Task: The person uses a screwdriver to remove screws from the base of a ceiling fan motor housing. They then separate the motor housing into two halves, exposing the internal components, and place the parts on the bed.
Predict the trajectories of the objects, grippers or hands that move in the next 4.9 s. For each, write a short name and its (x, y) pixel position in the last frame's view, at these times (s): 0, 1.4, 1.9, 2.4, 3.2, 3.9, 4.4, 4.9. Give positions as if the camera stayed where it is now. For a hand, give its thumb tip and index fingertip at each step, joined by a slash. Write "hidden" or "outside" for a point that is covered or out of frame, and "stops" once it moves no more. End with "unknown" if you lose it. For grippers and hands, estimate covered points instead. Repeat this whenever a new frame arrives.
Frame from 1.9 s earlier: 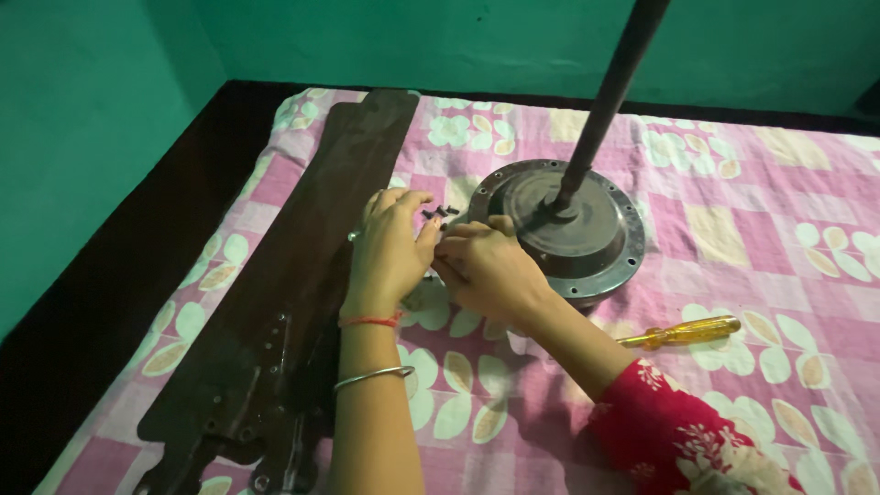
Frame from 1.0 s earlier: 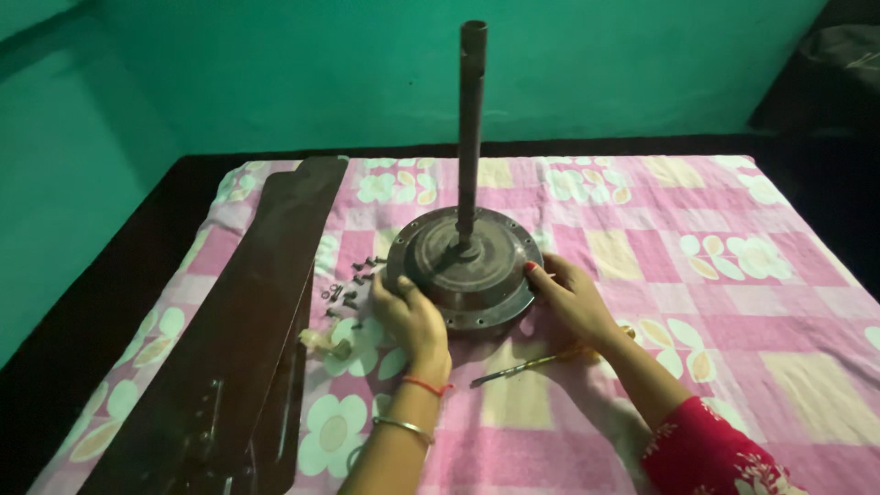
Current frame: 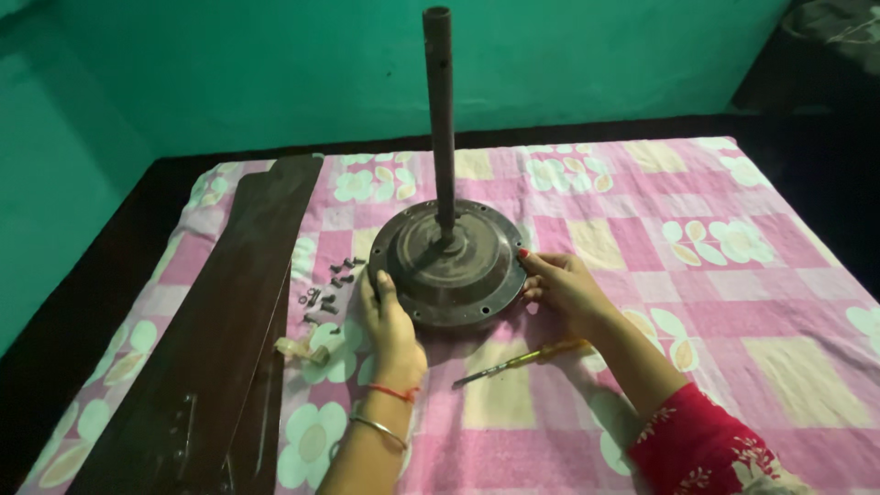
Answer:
left hand: (379, 273)/(374, 258) (452, 245)/(434, 212) (465, 226)/(457, 204) (461, 217)/(456, 209) (465, 222)/(458, 209) (453, 228)/(456, 211) (455, 232)/(456, 214) (449, 233)/(450, 208)
right hand: (525, 254)/(514, 266) (519, 229)/(524, 225) (480, 206)/(480, 213) (474, 213)/(468, 215) (476, 218)/(470, 205) stops

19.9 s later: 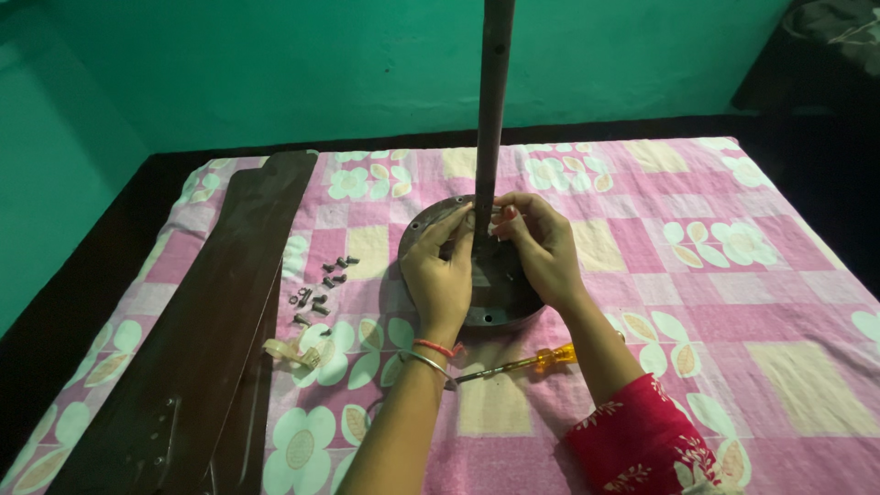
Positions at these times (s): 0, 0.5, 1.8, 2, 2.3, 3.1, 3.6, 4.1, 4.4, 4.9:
long metal bolt: hidden hidden hidden hidden hidden (464, 219) (458, 218) (447, 219) (438, 223) (331, 269)
small metal nut: hidden hidden hidden hidden hidden (505, 254) (500, 257) (503, 257) (504, 256) (399, 284)
left hand: (471, 221)/(469, 205) (472, 221)/(469, 205) (472, 221)/(470, 205) (471, 223)/(469, 205) (469, 222)/(467, 206) (469, 216)/(468, 208) (460, 215)/(458, 211) (448, 215)/(448, 209) (439, 222)/(438, 216) (328, 268)/(329, 258)
right hand: (507, 213)/(498, 204) (507, 212)/(497, 205) (504, 214)/(498, 205) (499, 219)/(496, 206) (524, 205)/(507, 202) (510, 262)/(508, 249) (508, 268)/(505, 252) (511, 264)/(509, 250) (510, 267)/(508, 252) (422, 295)/(408, 282)

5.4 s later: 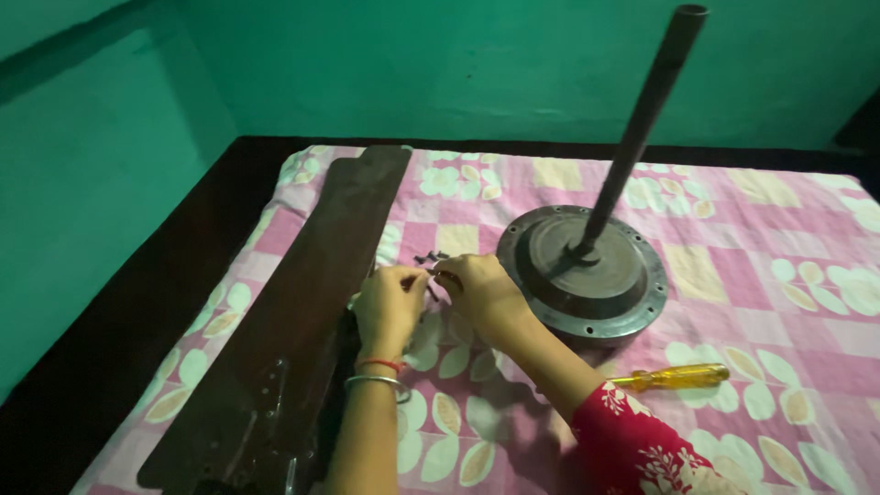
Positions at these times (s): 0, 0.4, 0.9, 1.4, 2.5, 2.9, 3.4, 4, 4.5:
long metal bolt: (417, 279) (407, 290) (412, 305) stops
small metal nut: (433, 272) (427, 277) (427, 285) hidden hidden (455, 290) stops
left hand: (426, 275)/(422, 277) (408, 281)/(407, 284) (406, 290)/(397, 298) (395, 280)/(389, 293) (473, 280)/(469, 278) (567, 324)/(502, 251) (580, 339)/(504, 237) (613, 337)/(510, 260) (579, 342)/(513, 237)
right hand: (439, 279)/(435, 268) (431, 283)/(428, 271) (428, 291)/(424, 279) (442, 293)/(425, 276) (657, 275)/(654, 252) (659, 260)/(634, 262) (622, 342)/(674, 227) stops

